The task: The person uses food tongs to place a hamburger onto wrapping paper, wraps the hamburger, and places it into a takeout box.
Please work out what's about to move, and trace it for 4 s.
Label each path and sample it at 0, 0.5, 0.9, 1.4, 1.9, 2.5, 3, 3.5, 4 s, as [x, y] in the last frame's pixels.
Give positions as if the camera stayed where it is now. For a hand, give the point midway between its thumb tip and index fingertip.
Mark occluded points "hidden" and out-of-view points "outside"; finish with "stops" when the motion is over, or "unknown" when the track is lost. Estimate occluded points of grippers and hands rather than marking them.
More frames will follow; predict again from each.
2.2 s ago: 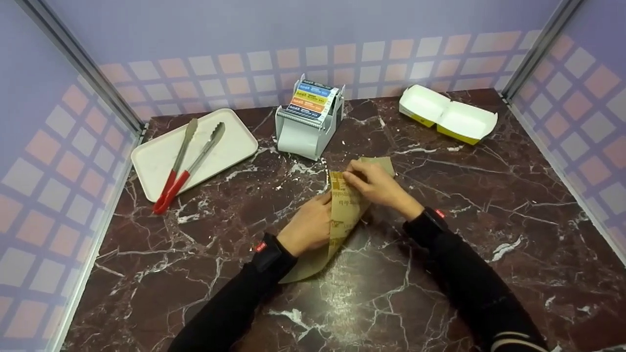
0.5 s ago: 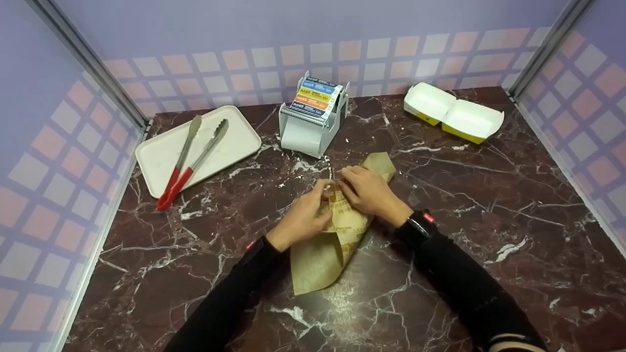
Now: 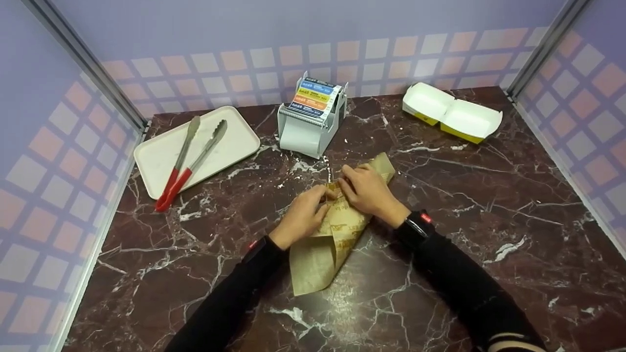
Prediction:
hamburger in brown wrapping paper: [342, 222] [343, 222] [343, 222] [343, 224] [344, 224] [351, 219] [353, 215] stops
left hand: [329, 197] [332, 197] [332, 200] [331, 204] [337, 205] [349, 210] stops
right hand: [339, 176] [345, 174] [338, 175] [329, 196] [329, 193] [334, 184] [345, 177] [350, 172] [358, 175]

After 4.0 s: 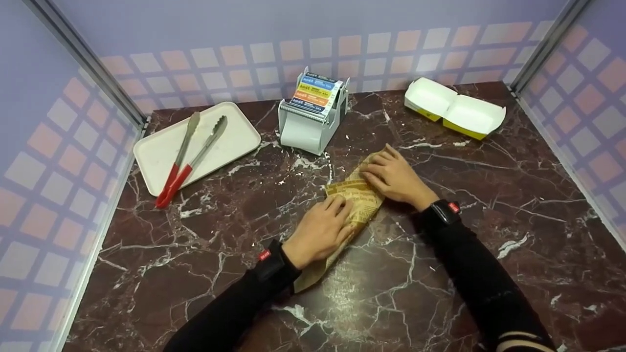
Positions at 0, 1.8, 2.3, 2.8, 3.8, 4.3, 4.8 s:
right hand: [359, 172] [345, 177] [359, 170] [379, 155] [375, 162] [367, 177] [359, 193]

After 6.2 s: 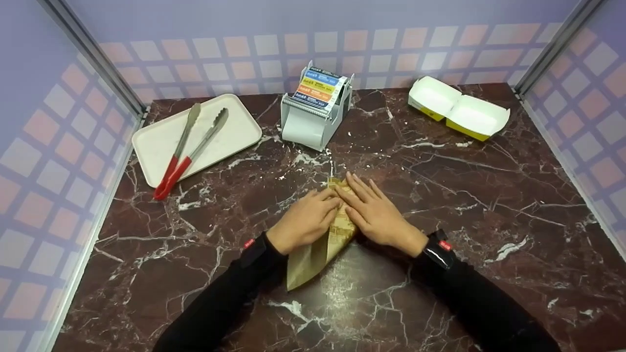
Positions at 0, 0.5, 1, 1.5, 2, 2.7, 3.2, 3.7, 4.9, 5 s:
hamburger in brown wrapping paper: [339, 225] [336, 226] [333, 226] [340, 221] [344, 218] [358, 209] [361, 207] stops
left hand: [338, 201] [329, 204] [324, 207] [318, 215] [329, 221] [337, 219] [338, 213] [339, 206] [350, 200] [348, 198]
right hand: [338, 193] [339, 195] [336, 229] [330, 234] [337, 232] [367, 228] [368, 214] [369, 200] [377, 195] [378, 195]

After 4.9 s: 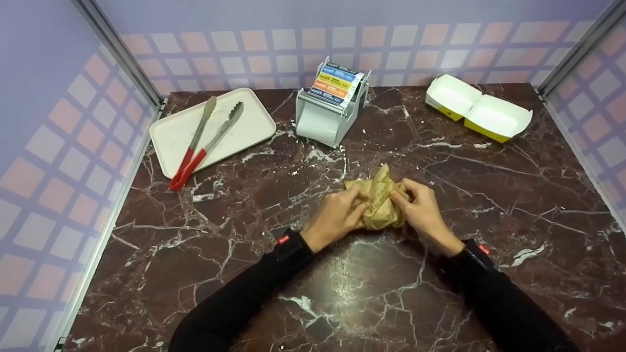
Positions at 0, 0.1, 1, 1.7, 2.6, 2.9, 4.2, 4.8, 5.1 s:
left hand: [363, 198] [361, 196] [362, 193] [357, 192] [372, 206] stops
right hand: [391, 194] [392, 194] [390, 195] [360, 190] [356, 190] [360, 187] [361, 203] stops

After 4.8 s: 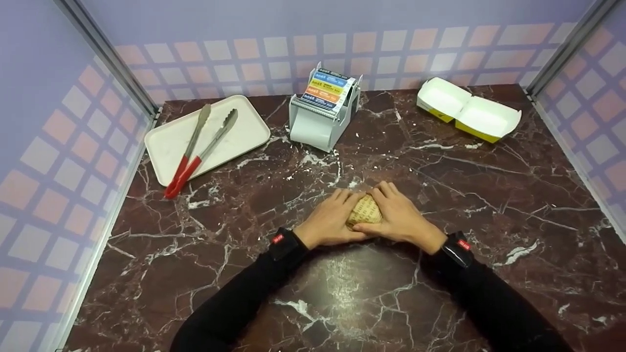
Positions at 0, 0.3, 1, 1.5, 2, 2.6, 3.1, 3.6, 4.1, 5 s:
right hand: [356, 206] [356, 203] [368, 174] [359, 155] [336, 141] [321, 148] [321, 146] [316, 136] [317, 136] [317, 142]

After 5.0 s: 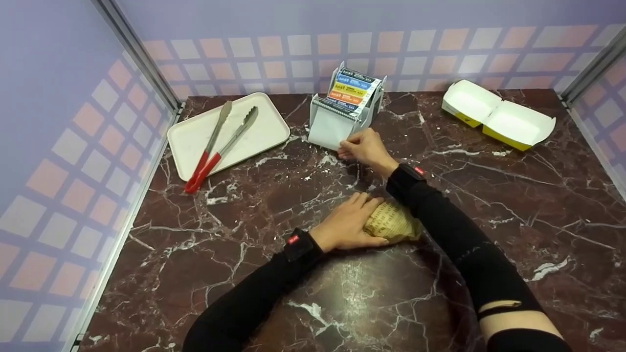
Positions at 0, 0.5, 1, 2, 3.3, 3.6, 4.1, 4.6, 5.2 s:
black label sticker: [340, 105] [340, 105] [340, 105] [335, 109] [393, 168] [406, 164] [402, 177] [393, 179] [388, 181]
right hand: [337, 143] [338, 146] [340, 144] [346, 113] [396, 153] [403, 161] [398, 174] [389, 180] [386, 184]

